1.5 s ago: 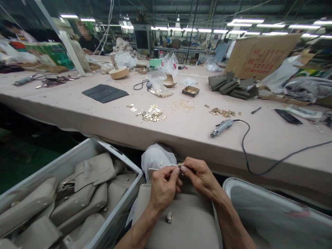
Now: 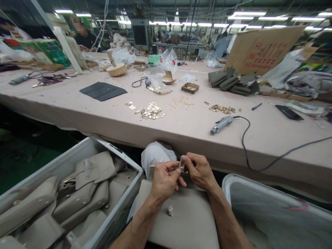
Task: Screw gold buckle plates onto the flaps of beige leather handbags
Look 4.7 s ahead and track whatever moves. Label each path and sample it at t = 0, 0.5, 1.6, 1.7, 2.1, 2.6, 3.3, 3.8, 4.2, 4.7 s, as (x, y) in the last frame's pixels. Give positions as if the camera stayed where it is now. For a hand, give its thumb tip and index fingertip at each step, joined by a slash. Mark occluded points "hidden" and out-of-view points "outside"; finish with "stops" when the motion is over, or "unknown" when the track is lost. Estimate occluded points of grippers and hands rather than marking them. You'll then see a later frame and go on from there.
beige leather handbag: (179, 214) (178, 214) (153, 187) (152, 183) (151, 168) (170, 162) (179, 166) (178, 174) (173, 188) (164, 193)
gold buckle plate: (163, 115) (163, 115) (163, 115) (163, 115) (163, 115) (163, 115) (163, 126) (162, 125) (173, 142) (170, 152)
left hand: (184, 169)/(185, 164) (182, 164)/(182, 168) (180, 162)/(179, 160) (181, 162)/(179, 160) (176, 154)/(176, 155) (163, 148)/(163, 150) (172, 148)/(170, 150) (173, 148)/(171, 149) (170, 147)/(168, 150) (166, 152)/(168, 150)
right hand: (183, 157)/(185, 168) (181, 156)/(184, 168) (176, 156)/(182, 165) (177, 155)/(183, 164) (171, 148)/(177, 158) (162, 115)/(164, 111) (164, 126)/(164, 123) (164, 124)/(163, 121) (174, 134)/(175, 133) (166, 144)/(165, 144)

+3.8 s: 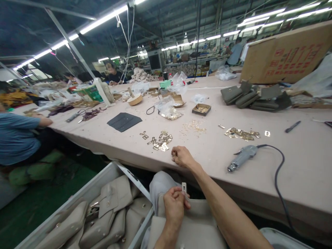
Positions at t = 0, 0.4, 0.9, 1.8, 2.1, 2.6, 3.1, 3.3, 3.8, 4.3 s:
beige leather handbag: (191, 228) outside outside outside outside outside outside outside outside outside
gold buckle plate: (173, 156) (185, 180) (181, 192) (180, 195) (181, 194) (181, 196) (181, 197) stops
left hand: (185, 190)/(183, 190) (181, 190)/(180, 190) (177, 195)/(180, 191) (176, 197)/(179, 190) (176, 199)/(180, 192) (176, 200)/(179, 192) (176, 203)/(179, 194) (176, 203)/(179, 194) (178, 205)/(179, 195) (178, 206)/(180, 200)
right hand: (175, 158)/(173, 155) (184, 176)/(185, 173) (176, 187)/(175, 185) (175, 189)/(174, 187) (178, 190)/(176, 188) (178, 194)/(177, 191) (178, 196)/(177, 195) (178, 197)/(177, 195) (178, 197)/(179, 193) (177, 198)/(177, 196)

